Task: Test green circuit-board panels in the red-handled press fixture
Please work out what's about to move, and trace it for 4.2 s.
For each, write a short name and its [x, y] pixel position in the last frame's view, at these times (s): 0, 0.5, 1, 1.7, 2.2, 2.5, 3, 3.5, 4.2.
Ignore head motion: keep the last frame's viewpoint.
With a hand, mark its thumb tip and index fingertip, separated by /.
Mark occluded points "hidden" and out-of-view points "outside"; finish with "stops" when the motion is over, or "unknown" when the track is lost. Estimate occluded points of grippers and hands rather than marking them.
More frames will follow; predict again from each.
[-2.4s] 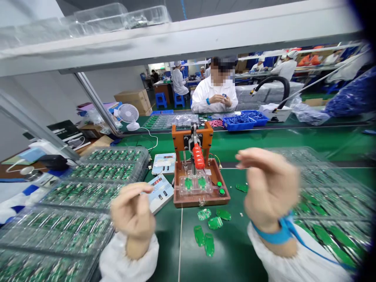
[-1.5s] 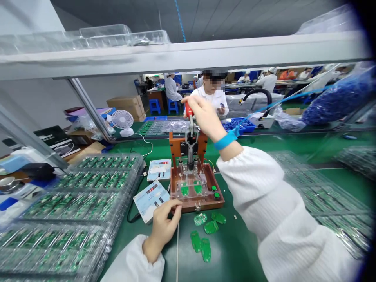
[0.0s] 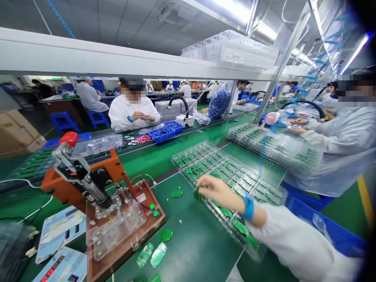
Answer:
red-handled press lever: [68, 141] [68, 141] [68, 141] [68, 141] [68, 141] [68, 141] [68, 141] [68, 141] outside
green oval circuit board: [198, 192] [204, 166] hidden hidden hidden hidden hidden hidden hidden
green oval circuit board: [199, 193] [205, 165] hidden hidden hidden hidden hidden hidden hidden
green oval circuit board: [141, 280] [141, 280] [141, 280] outside outside [105, 247] [108, 243] [99, 248] [99, 248]
green oval circuit board: [156, 279] [156, 279] [156, 279] outside outside [133, 228] [131, 227] [124, 228] [124, 228]
right hand: [198, 194]/[197, 191] [201, 161]/[202, 160] [196, 159]/[198, 156] outside outside [134, 235]/[129, 226] [133, 234]/[126, 224] [136, 165]/[132, 158] [12, 188]/outside

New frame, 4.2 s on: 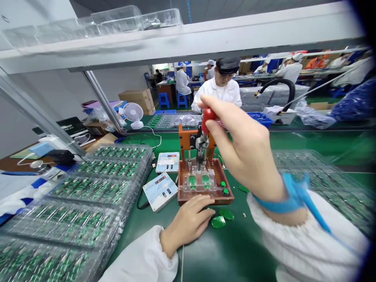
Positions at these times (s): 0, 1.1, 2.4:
red-handled press lever: [208, 119] [204, 155] [205, 154]
left hand: [209, 216]/[216, 213] [211, 219]/[216, 217] [163, 195]/[167, 167]
right hand: [211, 117]/[195, 97] [210, 172]/[202, 157] [211, 174]/[204, 158]

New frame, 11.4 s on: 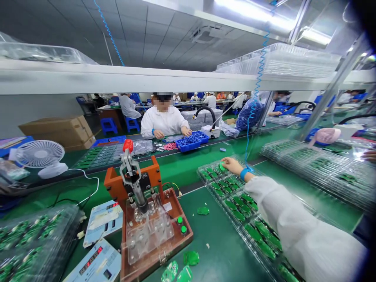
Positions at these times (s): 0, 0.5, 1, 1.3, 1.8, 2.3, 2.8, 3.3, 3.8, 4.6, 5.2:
red-handled press lever: [128, 146] [128, 146] [128, 146] [128, 146] [128, 146] [128, 146] [128, 146] [128, 146] [128, 146] [123, 146] [111, 242]
green oval circuit board: [185, 276] [185, 276] [185, 276] [185, 276] outside outside [143, 243] [142, 243] [142, 244] [138, 246] [138, 246]
green oval circuit board: [191, 258] [191, 258] [191, 258] [191, 258] [191, 266] outside [160, 236] [154, 243] [150, 251] [136, 262] [136, 262]
right hand: [218, 163]/[220, 162] [216, 164]/[217, 164] [213, 156]/[214, 155] [200, 241]/[200, 241] [201, 277]/[190, 276] outside [159, 242]/[157, 227] [160, 244]/[156, 231] [161, 238]/[156, 231] [114, 124]/[112, 130] [132, 232]/[97, 232]

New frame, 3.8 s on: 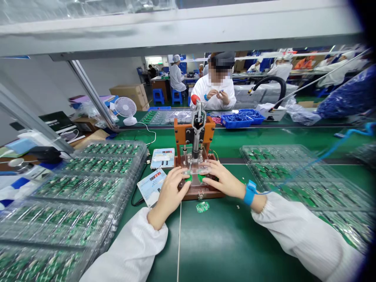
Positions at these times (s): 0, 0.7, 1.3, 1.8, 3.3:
red-handled press lever: [195, 99] [195, 95] [206, 142] [199, 142] [204, 142]
left hand: [188, 181]/[190, 178] [212, 216]/[216, 214] [214, 218]/[217, 216] [217, 219]/[218, 220] [158, 191]/[163, 163]
right hand: [203, 180]/[199, 175] [193, 71]/[184, 81] [206, 152]/[196, 135] [201, 165]/[195, 153] [200, 166]/[195, 152]

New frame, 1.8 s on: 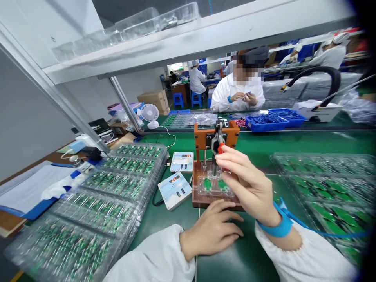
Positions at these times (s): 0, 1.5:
left hand: [240, 236]/[242, 238] [177, 194]/[182, 166]

